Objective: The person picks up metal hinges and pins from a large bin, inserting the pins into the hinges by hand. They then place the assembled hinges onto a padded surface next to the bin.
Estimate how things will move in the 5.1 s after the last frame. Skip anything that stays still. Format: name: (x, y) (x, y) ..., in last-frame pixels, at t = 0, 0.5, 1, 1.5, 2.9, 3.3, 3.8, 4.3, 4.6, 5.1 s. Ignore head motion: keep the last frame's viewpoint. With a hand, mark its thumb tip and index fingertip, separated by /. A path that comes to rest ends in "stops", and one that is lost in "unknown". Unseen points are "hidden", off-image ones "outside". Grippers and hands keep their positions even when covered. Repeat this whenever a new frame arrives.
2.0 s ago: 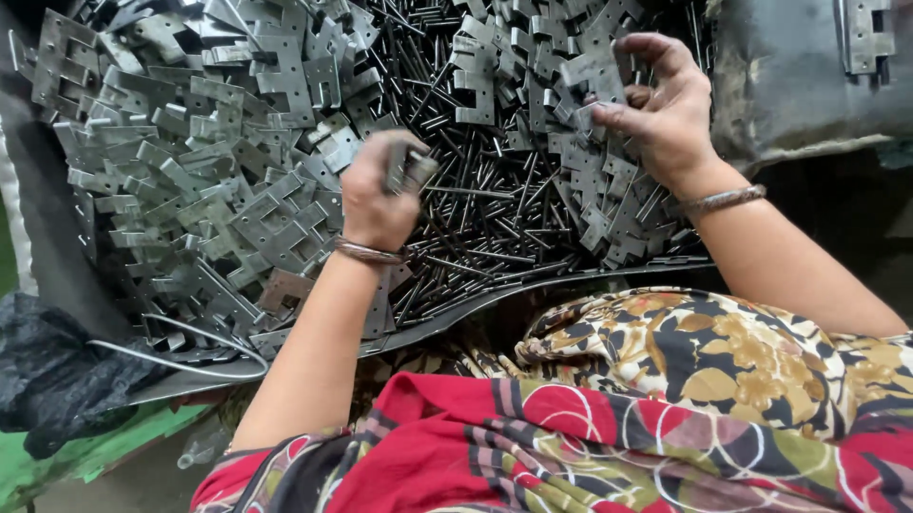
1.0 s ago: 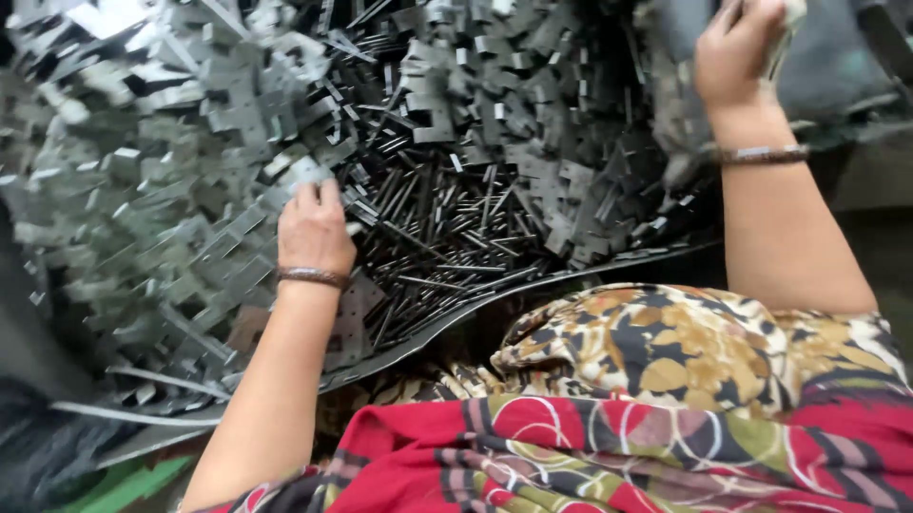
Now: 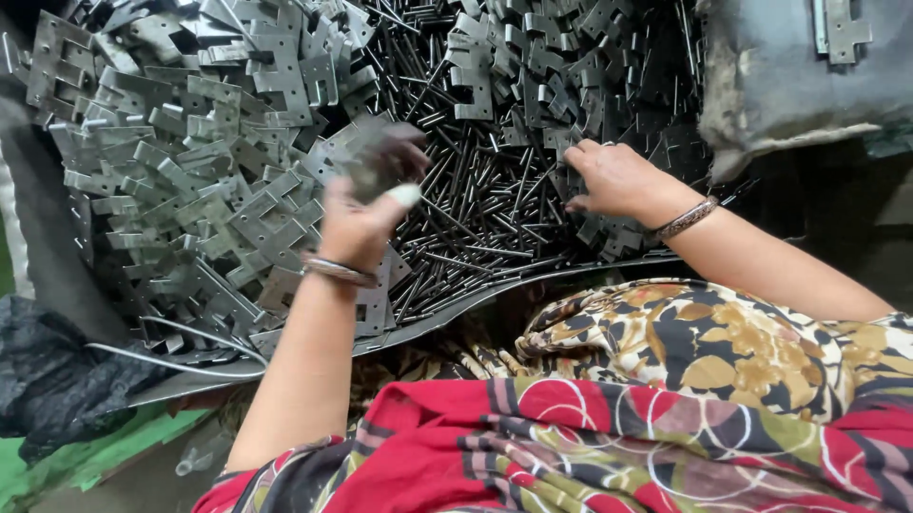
steel hinge leaf: (377, 160) (453, 206) (363, 201) (369, 215) hidden (823, 26) hidden hidden hidden hidden
steel hinge leaf: hidden hidden (587, 176) (584, 126) hidden (820, 26) hidden hidden hidden hidden
steel hinge leaf: hidden hidden hidden hidden hidden (419, 173) (451, 234) (401, 202) (452, 201) (454, 182)
steel hinge leaf: hidden hidden hidden hidden hidden hidden (557, 142) (535, 122) (476, 174) (470, 191)
left hand: (418, 197)/(415, 153) (447, 204)/(450, 193) (387, 189)/(382, 163) (397, 202)/(397, 176) (389, 191)/(340, 138) (426, 182)/(401, 123) (434, 227)/(442, 219) (409, 176)/(413, 166) (436, 166)/(460, 151) (437, 166)/(464, 158)
right hand: (571, 211)/(573, 165) (585, 211)/(575, 205) (577, 192)/(573, 183) (607, 83)/(613, 61) (826, 34)/outside (545, 184)/(509, 147) (561, 158)/(550, 140) (543, 138)/(537, 104) (520, 175)/(485, 161) (483, 215)/(448, 168)

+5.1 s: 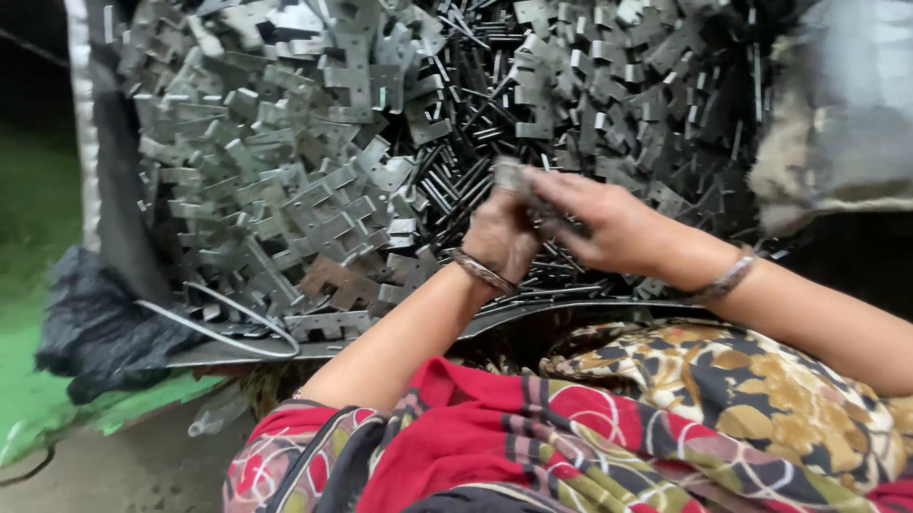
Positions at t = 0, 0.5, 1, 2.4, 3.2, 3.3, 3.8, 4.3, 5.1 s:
steel hinge leaf: (516, 191) (694, 143) outside hidden hidden hidden hidden hidden hidden
steel hinge leaf: (531, 202) (701, 150) outside hidden hidden hidden hidden hidden hidden
steel hinge leaf: hidden hidden (368, 192) (501, 214) (698, 159) (732, 149) outside hidden hidden
steel hinge leaf: hidden hidden hidden (603, 152) (796, 117) (822, 112) outside hidden hidden
steel hinge leaf: hidden hidden hidden hidden (418, 150) (430, 155) (447, 146) (520, 222) (480, 186)
steel hinge leaf: hidden hidden hidden hidden hidden hidden hidden (647, 87) (497, 199)
left hand: (506, 173)/(531, 169) (350, 229)/(314, 187) (370, 194)/(358, 179) (512, 188)/(526, 163) (430, 174)/(406, 141) (444, 167)/(423, 155) (469, 133)/(469, 121) (502, 232)/(500, 220) (468, 167)/(504, 158)
right hand: (548, 227)/(523, 177) outside (630, 209)/(659, 184) (603, 174)/(605, 104) outside outside (571, 108)/(564, 31) (651, 88)/(660, 48) (519, 231)/(498, 182)

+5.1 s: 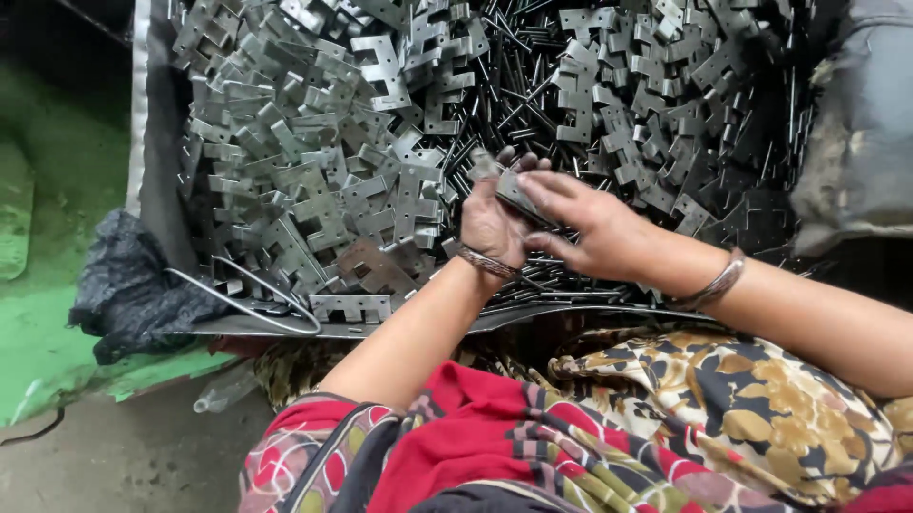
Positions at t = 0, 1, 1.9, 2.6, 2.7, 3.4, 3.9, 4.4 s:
steel hinge leaf: (499, 182) outside outside hidden hidden hidden hidden hidden
steel hinge leaf: (524, 197) outside outside hidden hidden hidden hidden hidden
steel hinge leaf: hidden (488, 202) (492, 164) (516, 193) (526, 190) (734, 146) outside outside
steel hinge leaf: hidden hidden (710, 122) (591, 138) (565, 178) (813, 127) outside outside
dark steel pin: hidden hidden (497, 165) (538, 188) (547, 181) hidden hidden hidden
steel hinge leaf: hidden hidden hidden hidden hidden hidden (440, 172) (402, 116)
left hand: (490, 162)/(526, 155) (492, 191)/(496, 154) (515, 176)/(519, 164) (551, 184)/(552, 149) (533, 165)/(556, 146) (386, 184)/(374, 139) (426, 168)/(427, 164) (370, 86)/(367, 44)
right hand: (539, 230)/(522, 179) (637, 187)/(627, 141) (727, 99)/(730, 86) (606, 164)/(587, 84) (587, 175)/(559, 102) outside (666, 141)/(702, 102) (686, 148)/(691, 136)

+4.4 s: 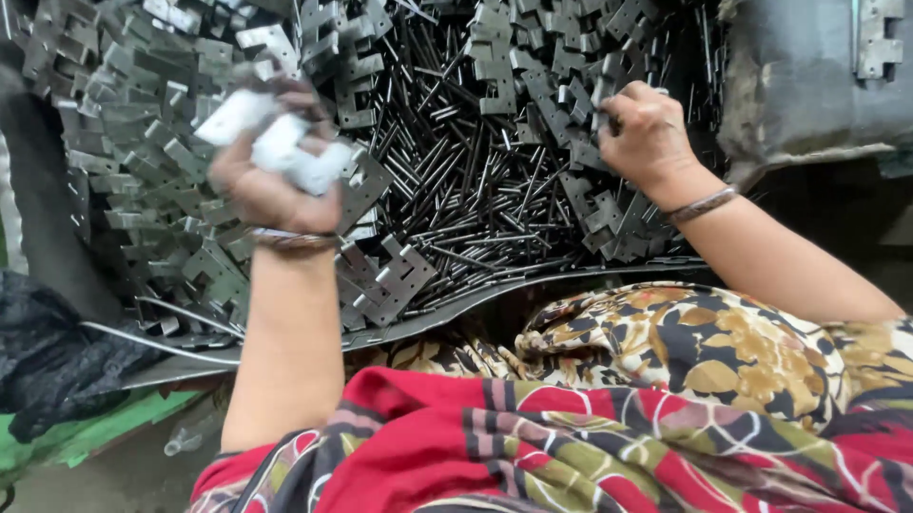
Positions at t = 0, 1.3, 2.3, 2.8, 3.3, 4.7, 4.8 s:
steel hinge leaf: (277, 143) (402, 208) outside (908, 41) (908, 41) hidden hidden
steel hinge leaf: (605, 107) (494, 144) outside (906, 41) (906, 41) hidden hidden
steel hinge leaf: hidden hidden hidden (285, 166) (442, 176) (463, 164) (533, 119)
steel hinge leaf: hidden hidden hidden hidden (547, 103) (468, 159) (533, 119)
left hand: (261, 108)/(249, 63) (428, 184)/(426, 163) (397, 196)/(387, 173) (195, 140)/(253, 100) (430, 179)/(429, 170) (475, 215)/(470, 170) (429, 222)/(412, 185)
right hand: (604, 125)/(607, 113) (531, 162)/(512, 134) outside (530, 163)/(535, 110) (571, 118)/(564, 101) (489, 204)/(461, 144) (565, 158)/(550, 101)

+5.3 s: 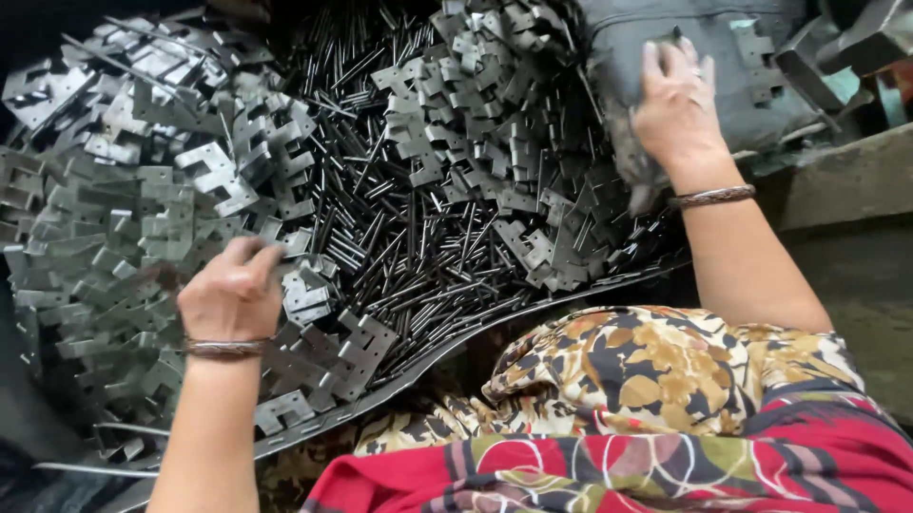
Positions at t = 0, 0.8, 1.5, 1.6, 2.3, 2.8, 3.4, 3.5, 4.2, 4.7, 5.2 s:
steel hinge leaf: (508, 140) (646, 81) stops
steel hinge leaf: (508, 140) (644, 82) stops
steel hinge leaf: (278, 256) (285, 267) (378, 257) (390, 262) (354, 274) (411, 230) (712, 18) (694, 39) (683, 76) stops
steel hinge leaf: hidden hidden (459, 263) (461, 266) (359, 279) (407, 232) (709, 19) (691, 40) (682, 76) stops
steel hinge leaf: hidden hidden hidden hidden hidden hidden hidden (329, 276) (158, 291) (435, 310) (349, 294)
steel hinge leaf: hidden hidden hidden hidden hidden hidden hidden hidden hidden (446, 200) (412, 222)
left hand: (260, 268)/(272, 264) (317, 293)/(258, 236) (371, 261)/(373, 230) (376, 260)/(375, 242) (341, 262)/(365, 230) (295, 276)/(271, 263) (299, 288)/(290, 261) (316, 283)/(317, 265) (229, 289)/(178, 213) (428, 302)/(432, 291) (383, 267)/(378, 233)
right hand: (648, 96)/(653, 37) (485, 181)/(479, 161) (470, 261)/(445, 236) (478, 261)/(452, 247) (403, 279)/(367, 247) (447, 237)/(419, 217) (727, 62)/(722, 30) (709, 49)/(710, 47) (499, 233)/(481, 199) (473, 179)/(452, 163) (429, 214)/(412, 195)

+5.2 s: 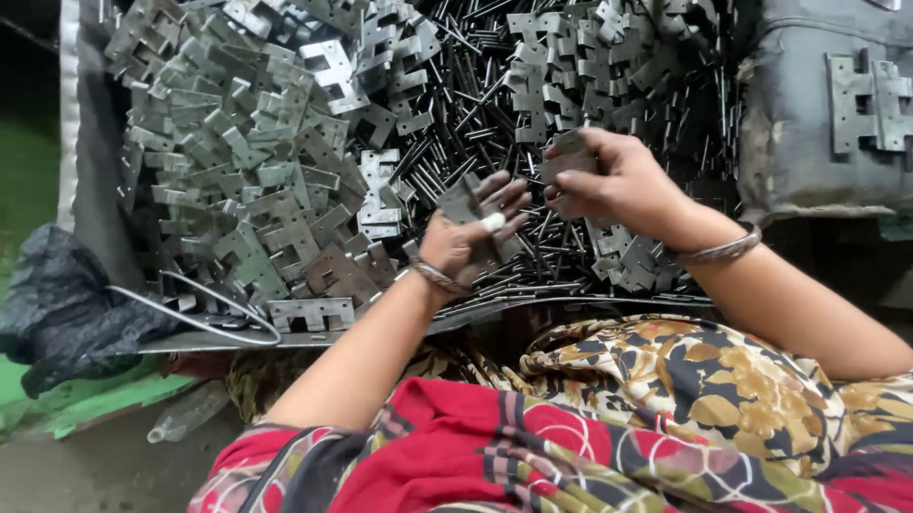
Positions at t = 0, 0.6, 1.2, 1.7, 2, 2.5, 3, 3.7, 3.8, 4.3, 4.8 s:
steel hinge leaf: (478, 224) (568, 149) outside outside outside hidden hidden hidden hidden hidden hidden
steel hinge leaf: (569, 171) (568, 149) outside outside outside hidden hidden hidden hidden hidden hidden
steel hinge leaf: hidden hidden hidden hidden (409, 225) (444, 207) (404, 221) (401, 220) (405, 229) (468, 199) hidden
steel hinge leaf: hidden hidden hidden hidden hidden (616, 154) (584, 185) (530, 225) (527, 224) (492, 223) hidden
left hand: (500, 211)/(502, 176) (384, 187)/(383, 177) (382, 233)/(372, 167) (392, 228)/(408, 191) (400, 229)/(400, 210) (434, 218)/(422, 194) (395, 199)/(391, 180) (373, 185)/(404, 151) (368, 182)/(396, 160) (450, 197)/(476, 194) (420, 225)/(368, 180)
right hand: (566, 172)/(553, 147) (584, 182)/(573, 136) (899, 112)/outside (795, 99)/(795, 68) (585, 236)/(586, 186) (648, 122)/(645, 115) (611, 210)/(594, 187) (562, 221)/(522, 212) (562, 221)/(524, 211) (503, 256)/(482, 200) (871, 101)/(894, 45)

